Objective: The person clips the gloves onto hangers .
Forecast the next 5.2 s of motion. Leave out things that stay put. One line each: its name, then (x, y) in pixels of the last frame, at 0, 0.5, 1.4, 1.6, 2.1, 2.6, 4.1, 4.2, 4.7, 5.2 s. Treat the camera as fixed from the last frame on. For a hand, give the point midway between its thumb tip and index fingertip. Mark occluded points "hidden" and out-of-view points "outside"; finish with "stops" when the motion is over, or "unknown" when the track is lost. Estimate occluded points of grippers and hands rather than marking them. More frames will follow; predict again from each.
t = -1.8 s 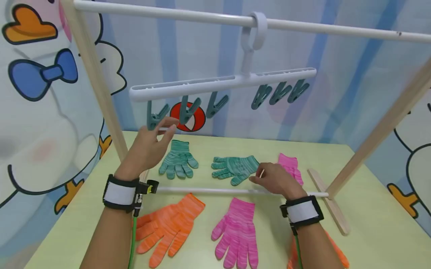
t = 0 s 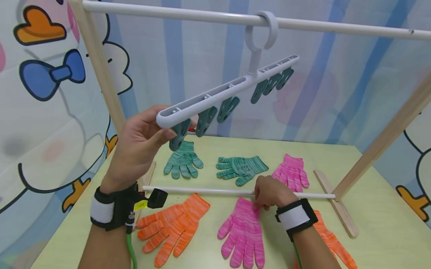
white clip hanger with green pegs: (249, 81) (250, 81) (253, 82) (254, 81) (257, 82) (258, 83) stops
pink knit glove: (244, 231) (247, 228) (259, 226) (257, 225) (253, 218) (245, 207) (223, 193) (221, 193) (218, 190) (218, 188)
left hand: (183, 121) (188, 126) (197, 130) (198, 131) (200, 130) (202, 132) (213, 138) (214, 138) (216, 138) (218, 139)
right hand: (251, 200) (250, 195) (248, 190) (247, 189) (244, 185) (239, 178) (226, 171) (226, 170) (225, 167) (225, 164)

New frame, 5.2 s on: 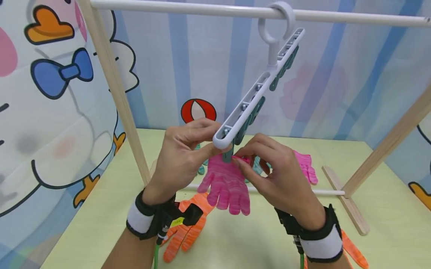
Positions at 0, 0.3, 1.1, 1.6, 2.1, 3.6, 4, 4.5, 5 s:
pink knit glove: (226, 184) (226, 184) (227, 184) (195, 170) stops
pink knit glove: (304, 167) (304, 167) (304, 167) (304, 167) (304, 167) (296, 170) (296, 170) (298, 170) (300, 171)
left hand: (226, 135) (226, 135) (227, 135) (228, 135) (227, 135) (197, 125) (192, 116) (202, 115) (196, 117)
right hand: (233, 161) (234, 159) (233, 159) (246, 150) (275, 133) (297, 158) (302, 159) (301, 166) (303, 166)

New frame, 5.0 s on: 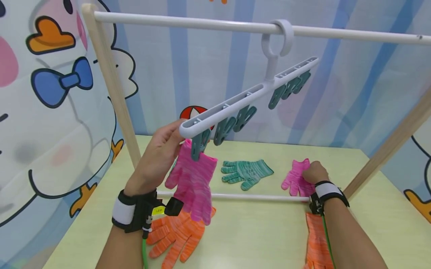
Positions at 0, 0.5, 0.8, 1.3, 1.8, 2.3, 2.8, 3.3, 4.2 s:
pink knit glove: (298, 178) (300, 177) (298, 176) (295, 175) (289, 173) (275, 163) (267, 168) (255, 171) (257, 175)
left hand: (196, 125) (193, 127) (198, 131) (211, 125) (219, 127) (225, 127) (232, 128) (237, 126) (243, 129)
right hand: (300, 172) (303, 164) (299, 158) (295, 156) (287, 156) (273, 146) (264, 146) (252, 150) (245, 156)

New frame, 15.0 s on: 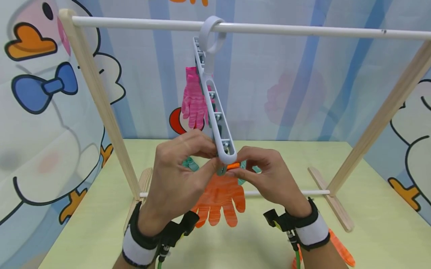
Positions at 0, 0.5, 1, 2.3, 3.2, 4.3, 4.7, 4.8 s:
orange knit glove: (220, 194) (222, 196) (224, 196) (251, 203) stops
orange knit glove: (335, 247) (335, 247) (335, 247) (335, 247) (335, 247) (324, 247) stops
left hand: (223, 153) (222, 151) (224, 151) (229, 162) (223, 152) (242, 136) stops
right hand: (226, 169) (228, 169) (231, 166) (255, 161) (301, 203) (303, 206) (304, 202) (304, 201)

